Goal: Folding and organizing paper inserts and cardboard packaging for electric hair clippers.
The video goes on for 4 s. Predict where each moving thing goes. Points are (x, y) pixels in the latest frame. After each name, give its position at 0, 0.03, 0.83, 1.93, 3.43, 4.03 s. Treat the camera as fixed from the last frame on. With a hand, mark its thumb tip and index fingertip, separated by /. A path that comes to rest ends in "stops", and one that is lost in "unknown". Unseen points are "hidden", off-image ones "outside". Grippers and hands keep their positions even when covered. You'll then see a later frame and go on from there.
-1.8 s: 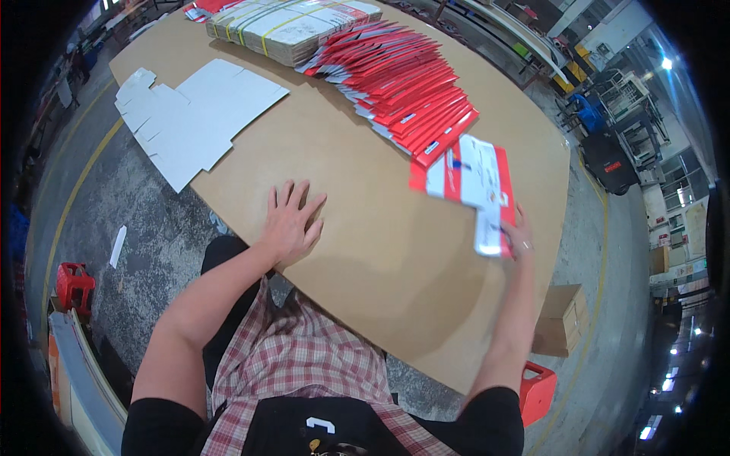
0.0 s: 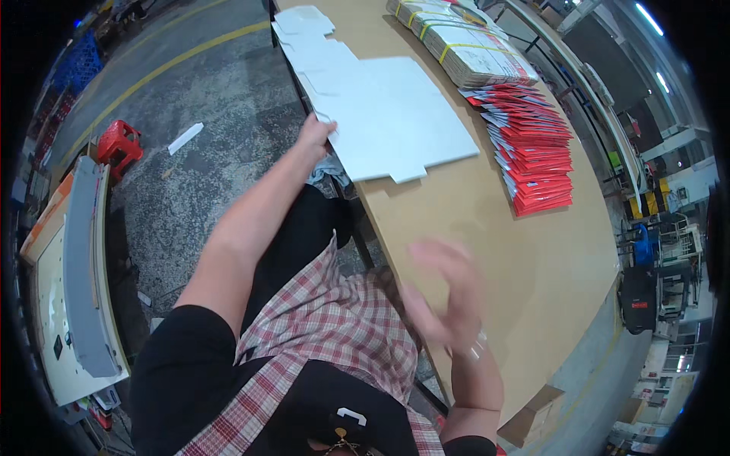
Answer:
stack of white die-cut carton blanks: (371, 108) (374, 114) (396, 151) stops
red and white clipper carton: hidden hidden (472, 315) (491, 380) (489, 377) (497, 387)
left hand: (333, 120)/(326, 107) (339, 128)/(332, 114) (414, 331)/(458, 288) (426, 373)/(456, 374) (445, 336)/(455, 324) (458, 309)/(479, 289)
right hand: (396, 295)/(413, 243) (391, 274)/(412, 221) (472, 380)/(478, 373) (440, 394)/(450, 390) (443, 399)/(459, 381) (438, 394)/(462, 377)

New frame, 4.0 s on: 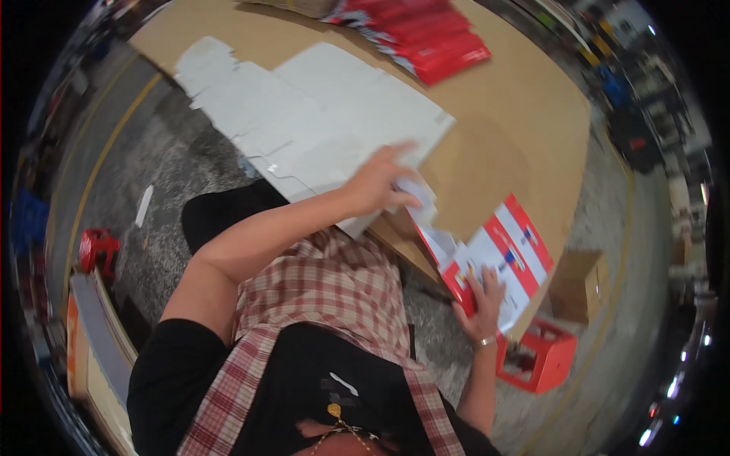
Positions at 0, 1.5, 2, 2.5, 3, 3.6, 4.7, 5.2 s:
red and white clipper carton: (493, 264) (541, 202) (500, 144) (461, 99) (451, 86) stops
red and white clipper carton: (348, 137) (369, 156) (384, 154) (380, 154) (428, 212) (468, 252) (441, 210) (451, 236)
left hand: (412, 203)/(420, 172) (422, 221)/(418, 182) (400, 227)/(418, 190) (399, 224)/(413, 192) (383, 254)/(417, 194) (420, 268)/(439, 263) (394, 307)/(417, 286) (352, 241)/(379, 230)
right hand: (454, 305)/(469, 276) (549, 254)/(564, 245) (540, 184)/(545, 162) (464, 90)/(478, 88) (452, 297)/(452, 278) (449, 282)/(460, 263) (442, 265)/(441, 238) (426, 272)/(431, 245)

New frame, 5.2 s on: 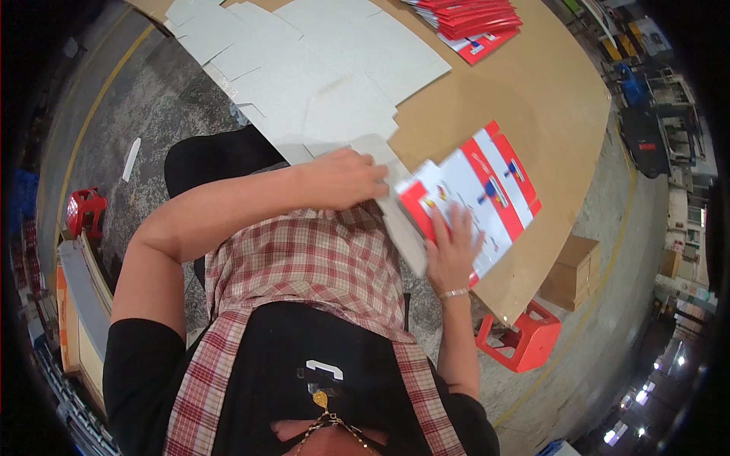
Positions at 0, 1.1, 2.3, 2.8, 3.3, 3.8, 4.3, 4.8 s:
red and white clipper carton: (462, 211) (476, 223) (535, 170) (494, 65) (488, 47) stops
red and white clipper carton: hidden (339, 73) (328, 76) (320, 78) (389, 102) (468, 212) (465, 211) (475, 224)
left hand: (350, 201)/(380, 191) (382, 136)/(376, 108) (328, 182)/(336, 108) (289, 194)/(316, 134) (387, 216)/(404, 203) (424, 219)/(434, 205) (404, 211)/(433, 202) (415, 231)/(446, 223)
right hand: (426, 241)/(434, 212) (434, 253)/(444, 220) (545, 228)/(557, 220) (498, 68)/(505, 69) (395, 206)/(407, 161) (483, 277)/(507, 268) (441, 248)/(442, 236) (442, 265)/(446, 251)

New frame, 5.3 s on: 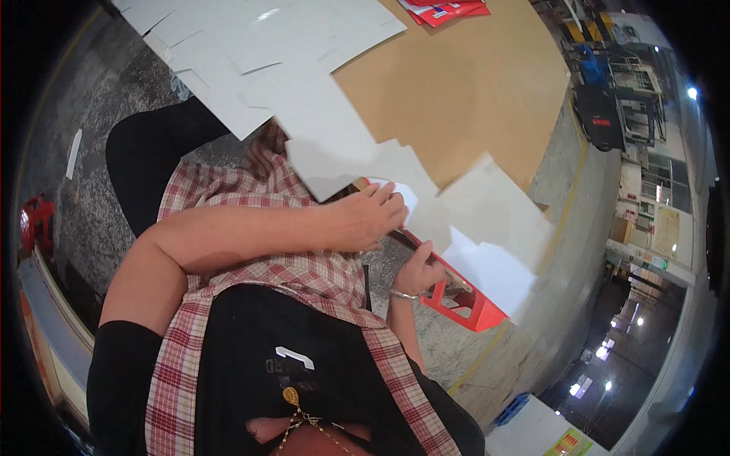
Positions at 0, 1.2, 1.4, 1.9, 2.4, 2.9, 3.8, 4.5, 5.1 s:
red and white clipper carton: (451, 228) (422, 186) (424, 191) (425, 189) (433, 184) (486, 134) (467, 17) stops
red and white clipper carton: hidden hidden hidden hidden hidden (274, 45) (274, 45) (340, 105) (419, 169)
left hand: (375, 241)/(401, 214) (311, 159)/(330, 147) (278, 133)/(302, 123) (347, 115)/(374, 77) (362, 173)/(384, 150) (383, 155)/(407, 120) (375, 170)/(394, 151) (386, 217)/(395, 203) (376, 191)/(390, 176)
right hand: (425, 235)/(426, 230) (386, 214)/(406, 179) (390, 218)/(411, 182) (393, 216)/(395, 184) (379, 216)/(375, 188) (474, 195)/(486, 176) (476, 53)/(477, 48) (392, 206)/(398, 192) (443, 228)/(464, 219)

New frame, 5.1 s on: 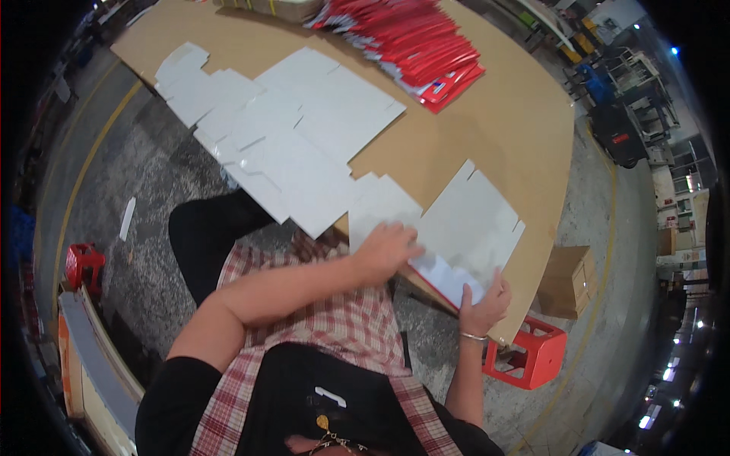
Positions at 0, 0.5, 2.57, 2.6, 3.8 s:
red and white clipper carton: (439, 239) (439, 256) (449, 248) (448, 247) (454, 248)
left hand: (405, 265)/(416, 249) (377, 250)/(399, 243) (372, 234)/(382, 216) (368, 243)/(382, 225) (383, 248)/(402, 224)
right hand: (474, 290)/(492, 278) (409, 283)/(408, 272) (419, 277)/(426, 249) (418, 277)/(426, 249) (404, 285)/(398, 259)

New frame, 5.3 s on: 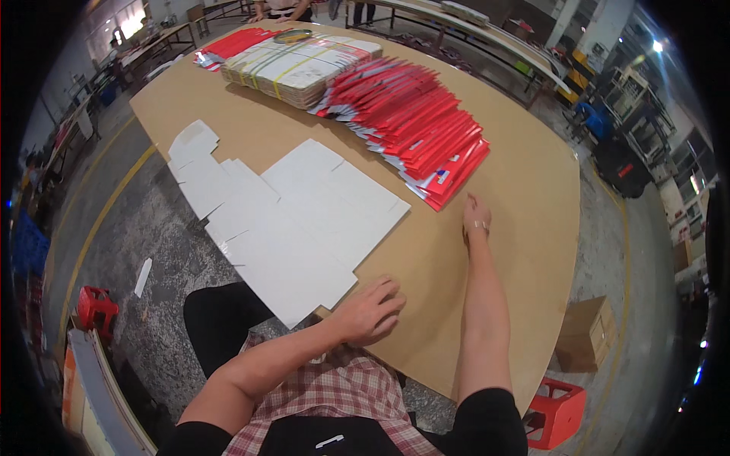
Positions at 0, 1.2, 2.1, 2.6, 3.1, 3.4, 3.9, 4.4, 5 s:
red and white clipper carton: (302, 230) (444, 338) (446, 332) (392, 311) (407, 279) (439, 312) (450, 326) (448, 331) (447, 333)
left hand: (392, 314)/(403, 298) (404, 363)/(414, 347) (432, 332)/(440, 324) (444, 355)/(453, 332) (413, 350)/(422, 323) (370, 327)/(383, 296) (385, 311)/(396, 303) (320, 310)/(324, 305) (368, 324)/(403, 317)
right hand: (469, 195)/(468, 194) (484, 387)/(496, 375) (437, 377)/(444, 355) (426, 365)/(432, 342) (421, 345)/(428, 323) (420, 349)/(427, 317) (435, 373)/(433, 349) (418, 369)/(432, 335) (416, 369)/(410, 346)

